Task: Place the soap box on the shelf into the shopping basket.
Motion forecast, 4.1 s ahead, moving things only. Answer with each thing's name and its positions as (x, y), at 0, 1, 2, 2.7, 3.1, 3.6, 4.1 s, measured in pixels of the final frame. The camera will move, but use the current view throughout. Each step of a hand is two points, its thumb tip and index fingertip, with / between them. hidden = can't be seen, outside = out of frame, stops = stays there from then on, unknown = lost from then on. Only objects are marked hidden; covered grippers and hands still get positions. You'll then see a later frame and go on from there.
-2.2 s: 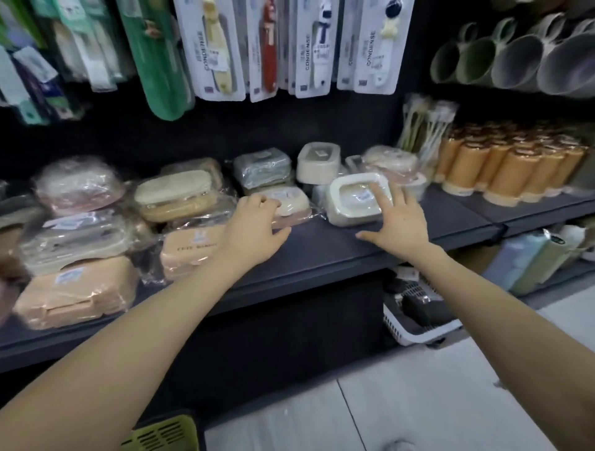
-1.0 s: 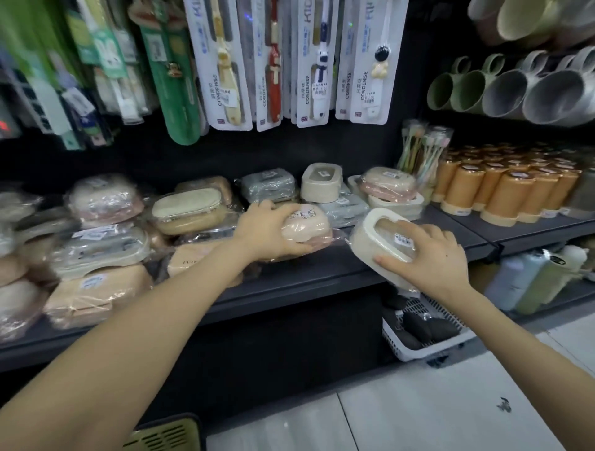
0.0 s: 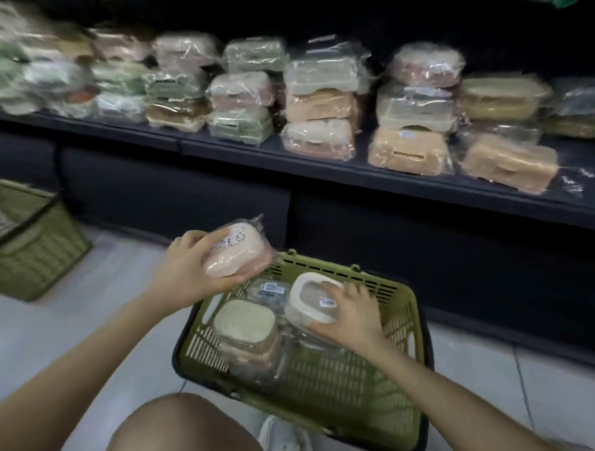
pink and cream soap box: (238, 251) (243, 297) (220, 355) (234, 353) stops
white soap box with clear lid: (315, 301) (271, 280) stops
left hand: (243, 280)/(231, 229) (246, 332)/(245, 278) (180, 336)/(191, 314) (321, 232)/(326, 219) (546, 184)/(555, 174) outside outside
right hand: (308, 322)/(318, 280) (253, 294)/(265, 273) (211, 355)/(209, 324) (441, 276)/(434, 272) outside outside outside

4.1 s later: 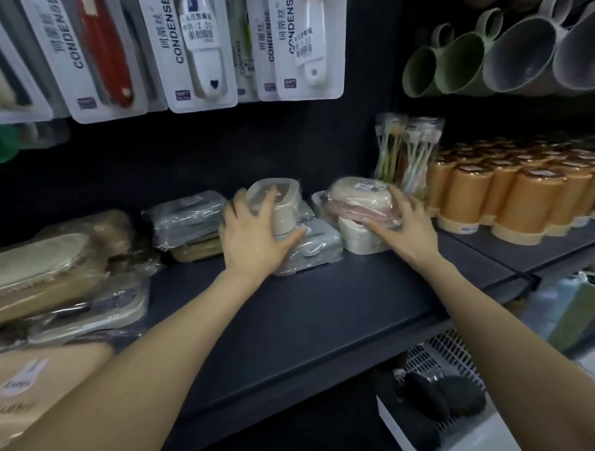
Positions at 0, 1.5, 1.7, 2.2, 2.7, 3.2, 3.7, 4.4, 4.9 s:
white soap box with clear lid: (276, 204) (267, 245) (265, 247) (267, 248) (125, 284) hidden hidden hidden hidden
stacked pink and white soap boxes: (364, 213) (371, 264) (377, 268) (374, 271) (399, 360) hidden hidden outside outside
left hand: (304, 228)/(272, 189) (281, 261)/(263, 221) (279, 264)/(262, 224) (281, 263)/(262, 224) (135, 324)/(127, 233) unknown
right hand: (364, 219)/(390, 184) (357, 265)/(398, 234) (403, 260)/(415, 230) (373, 305)/(398, 234) (403, 419)/(454, 257) unknown

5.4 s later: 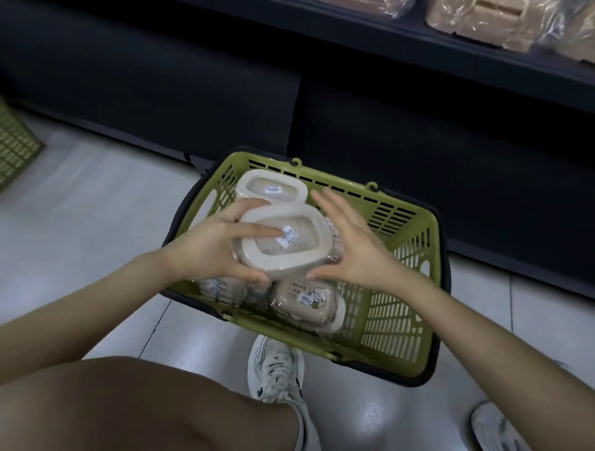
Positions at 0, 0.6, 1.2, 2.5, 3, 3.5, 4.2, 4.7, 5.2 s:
white soap box with clear lid: (285, 240) (304, 287) (312, 302) stops
gray wrapped soap box: hidden hidden hidden outside outside outside (535, 92) (246, 173) (304, 225)
white soap box with clear lid: outside outside outside outside outside outside (578, 234) (313, 280) (305, 281)
left hand: (268, 278)/(282, 234) (248, 258)/(236, 225) (281, 213)/(272, 194) outside outside outside (509, 157)/(523, 50) (251, 217)/(248, 142) (292, 255)/(306, 189)
right hand: (303, 279)/(312, 193) (301, 310)/(314, 265) (375, 247)/(378, 237) outside outside outside outside/(579, 211) (311, 302)/(313, 258) (312, 263)/(326, 186)

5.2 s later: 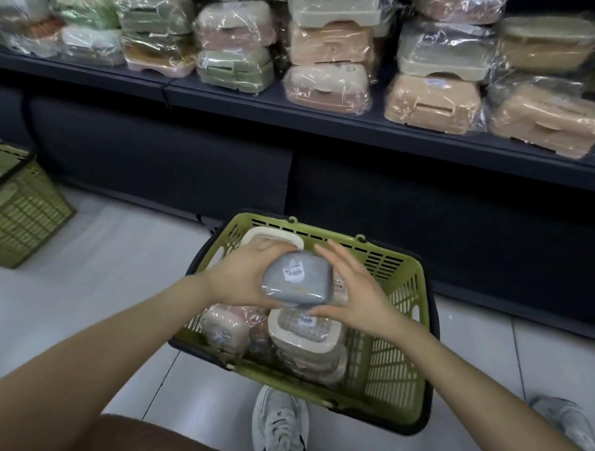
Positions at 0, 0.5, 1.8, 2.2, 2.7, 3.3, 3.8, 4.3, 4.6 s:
gray wrapped soap box: (297, 278) (328, 276) hidden hidden hidden hidden hidden (328, 275) (328, 275)
gray wrapped soap box: outside outside outside outside outside outside outside (486, 284) (335, 364)
gray wrapped soap box: outside outside outside outside outside outside outside (377, 154) (258, 267)
left hand: (288, 305)/(298, 246) (281, 259)/(280, 240) outside outside outside outside outside (385, 183)/(351, 135) (270, 289)/(250, 250)
right hand: (304, 313)/(313, 245) (331, 293)/(338, 259) outside outside outside outside outside (508, 314)/(488, 260) (351, 370)/(344, 331)

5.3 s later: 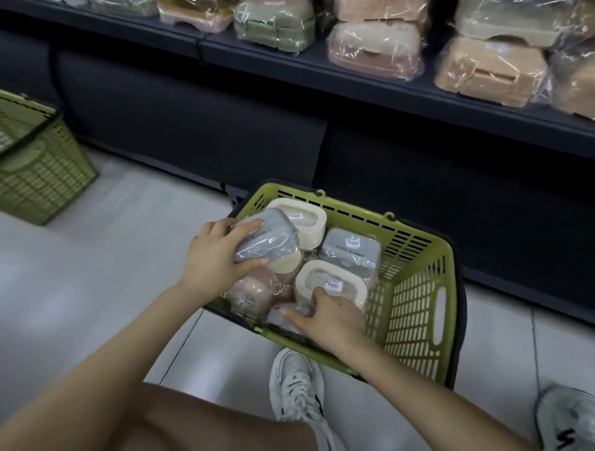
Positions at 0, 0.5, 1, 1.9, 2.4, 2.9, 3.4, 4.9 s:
gray wrapped soap box: (265, 236) (275, 239) (316, 275) (338, 329) (338, 334) (342, 339) stops
peach rabbit soap box: (576, 86) (576, 86) (576, 86) (576, 86) (576, 86) (576, 86) (576, 86) outside
left hand: (269, 258)/(257, 226) (277, 260)/(268, 227) (312, 299)/(316, 252) (289, 312)/(279, 270) (292, 311)/(278, 271) (431, 202)/(411, 195) outside outside
right hand: (282, 308)/(310, 300) (280, 323)/(283, 301) (328, 305)/(335, 244) (329, 326)/(351, 303) (327, 329)/(355, 312) (568, 231)/(556, 243) outside outside

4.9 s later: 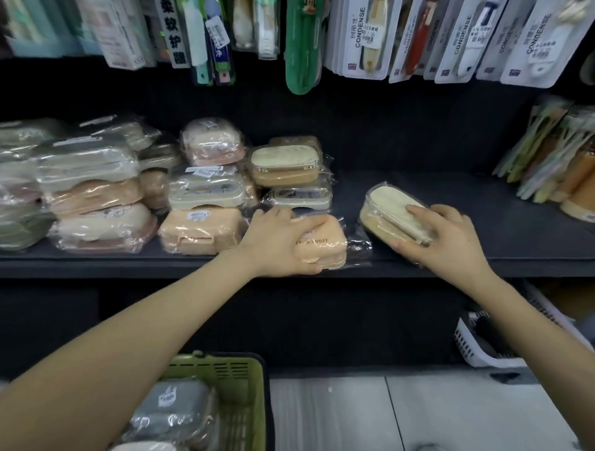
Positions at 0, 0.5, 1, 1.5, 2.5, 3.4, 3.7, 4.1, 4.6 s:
peach rabbit soap box: (311, 242) (151, 367) (91, 434) (112, 442) outside outside outside outside hidden
tan soap box with cream lid: (395, 216) (292, 359) (247, 408) (241, 434) (247, 414) stops
left hand: (323, 265)/(326, 210) (149, 420)/(150, 330) outside/(86, 400) outside/(112, 407) outside/(146, 446) outside (138, 448)/(149, 417) (193, 274)/(189, 241) (213, 198)/(207, 171)
right hand: (393, 242)/(406, 207) (275, 429)/(284, 362) outside/(239, 432) (202, 428)/(205, 385) outside/(215, 431) outside/(218, 449) (240, 367)/(251, 357) (290, 221)/(312, 193) (284, 180)/(304, 156)

